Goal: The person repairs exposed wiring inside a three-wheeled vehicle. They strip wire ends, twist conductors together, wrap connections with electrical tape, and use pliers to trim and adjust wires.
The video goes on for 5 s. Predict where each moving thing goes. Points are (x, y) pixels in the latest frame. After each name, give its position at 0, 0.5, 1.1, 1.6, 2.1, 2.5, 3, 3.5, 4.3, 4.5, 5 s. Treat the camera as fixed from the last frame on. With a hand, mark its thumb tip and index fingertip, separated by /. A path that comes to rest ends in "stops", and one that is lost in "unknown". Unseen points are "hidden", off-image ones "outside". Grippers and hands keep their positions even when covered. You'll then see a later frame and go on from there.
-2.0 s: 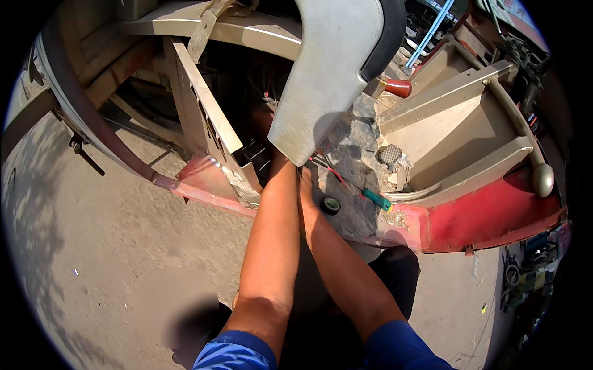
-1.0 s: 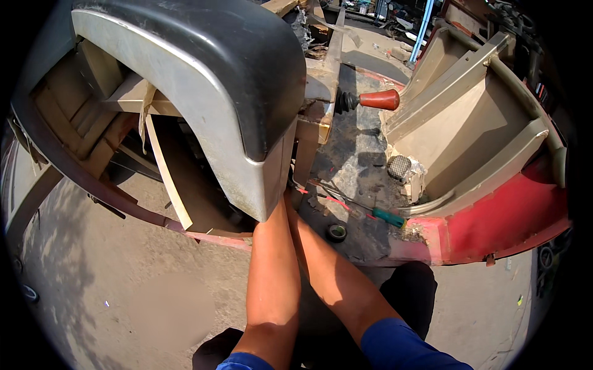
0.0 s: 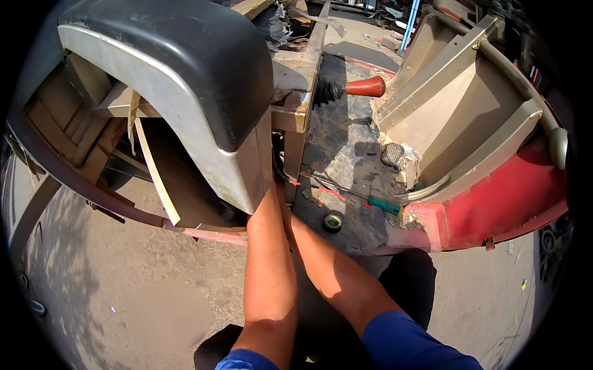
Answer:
large metal scissors: hidden (298, 225) (334, 210) (342, 185) (327, 185) (333, 186) (343, 182) (335, 187) (317, 200) (321, 198) (326, 194)
bundle of electrical wires: hidden hidden (273, 188) (281, 182) (288, 190) (301, 201) (318, 203) (314, 201) (304, 180) stops
left hand: (249, 143)/(242, 139) (257, 156)/(252, 150) (276, 187)/(282, 187) (292, 184)/(294, 186) (299, 192)/(298, 199) (304, 203)/(304, 196) (312, 206)/(310, 202) (310, 199)/(301, 202) (301, 187)/(299, 187) (297, 193)/(298, 174) (295, 187)/(292, 174)
right hand: (257, 180)/(254, 183) (286, 225)/(292, 230) (331, 232)/(340, 237) (331, 205)/(337, 197) (316, 203)/(325, 200) (325, 203)/(333, 200) (330, 202)/(339, 199) (328, 200)/(341, 202) (316, 214)/(330, 208) (319, 212)/(332, 210) (322, 211)/(333, 213)

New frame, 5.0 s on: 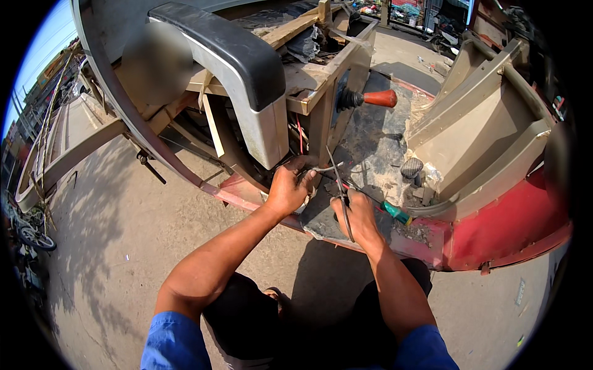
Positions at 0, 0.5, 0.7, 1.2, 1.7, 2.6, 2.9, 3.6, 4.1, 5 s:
large metal scissors: (340, 187) (336, 189) (332, 188) (328, 187) (329, 189) (328, 194) (326, 191) (326, 179) (322, 179) (326, 187)
bundle of electrical wires: (323, 169) (324, 172) (323, 171) (324, 171) (323, 171) (309, 173) (309, 171) (317, 167) (312, 169) (309, 167)
left hand: (314, 174)/(314, 163) (319, 176)/(318, 176) (320, 174)/(316, 181) (318, 175)/(321, 176) (318, 175)/(322, 179) (317, 173)/(311, 173) (316, 173)/(310, 171) (318, 170)/(319, 170) (312, 170)/(313, 169) (314, 171)/(309, 169)
right hand: (334, 200)/(344, 205) (335, 201)/(346, 204) (331, 203)/(344, 201) (329, 202)/(343, 198) (329, 204)/(343, 201) (323, 209)/(333, 214) (321, 214)/(331, 224) (327, 199)/(343, 189) (325, 193)/(338, 185) (324, 208)/(332, 214)

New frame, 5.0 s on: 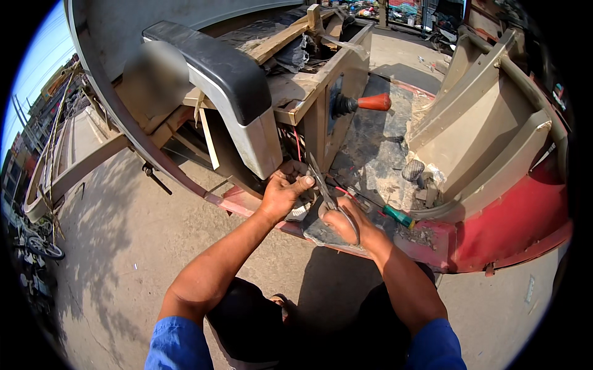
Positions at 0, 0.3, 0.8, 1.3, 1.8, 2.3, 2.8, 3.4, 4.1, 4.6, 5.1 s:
large metal scissors: (326, 194) (331, 195) (326, 183) (321, 186) (324, 189) (325, 189) (331, 190) (330, 204) (330, 207) (333, 203) (359, 199)
bundle of electrical wires: (309, 175) (317, 173) (311, 176) (310, 174) (315, 172) (316, 171) (323, 172) (315, 185) (312, 185) (310, 182) (317, 176)
left hand: (313, 178)/(309, 176) (317, 175)/(315, 178) (311, 176)/(314, 177) (309, 175)/(313, 178) (312, 175)/(313, 179) (313, 174)/(315, 180) (332, 191)/(326, 181) (327, 194)/(319, 186) (330, 196)/(312, 192) (328, 193)/(304, 195) (319, 182)/(315, 183)
right hand: (324, 215)/(333, 221) (326, 209)/(334, 209) (327, 198)/(338, 183) (323, 201)/(335, 190) (328, 201)/(339, 198) (326, 199)/(340, 198) (330, 207)/(344, 201) (324, 211)/(331, 213) (320, 215)/(325, 221) (319, 216)/(325, 226) (352, 208)/(364, 213)

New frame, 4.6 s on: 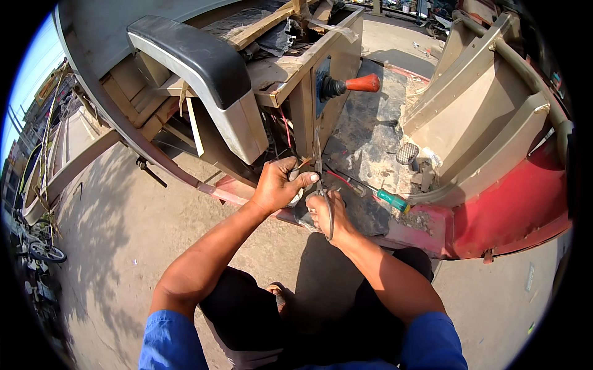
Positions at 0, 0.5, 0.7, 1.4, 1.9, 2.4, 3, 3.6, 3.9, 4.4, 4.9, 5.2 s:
large metal scissors: (322, 188) (349, 183) (357, 198) (346, 218) stops
bundle of electrical wires: (299, 167) (306, 161) (305, 160) (312, 164) (311, 167) (308, 165) (308, 164) (307, 163) (308, 163) (309, 164) (312, 162) (320, 166)
left hand: (318, 177)/(294, 181) (308, 167)/(305, 168) (304, 166)/(306, 162) (310, 170)/(308, 172) (311, 170)/(307, 173) (306, 167)/(306, 172) (306, 165)/(305, 170) (306, 166)/(305, 170) (306, 167)/(306, 170) (307, 167)/(307, 170) (308, 168)/(305, 170) (311, 172)/(307, 170)
right hand: (310, 201)/(316, 212) (343, 193)/(357, 198) (358, 212)/(372, 206) (328, 178)/(327, 172) (316, 163)/(314, 164) (314, 160)/(312, 162) (314, 159)/(311, 161) (311, 159)/(309, 157) (313, 159)/(309, 158) (315, 159)/(311, 159) (321, 166)/(319, 166) (325, 171)/(323, 175)

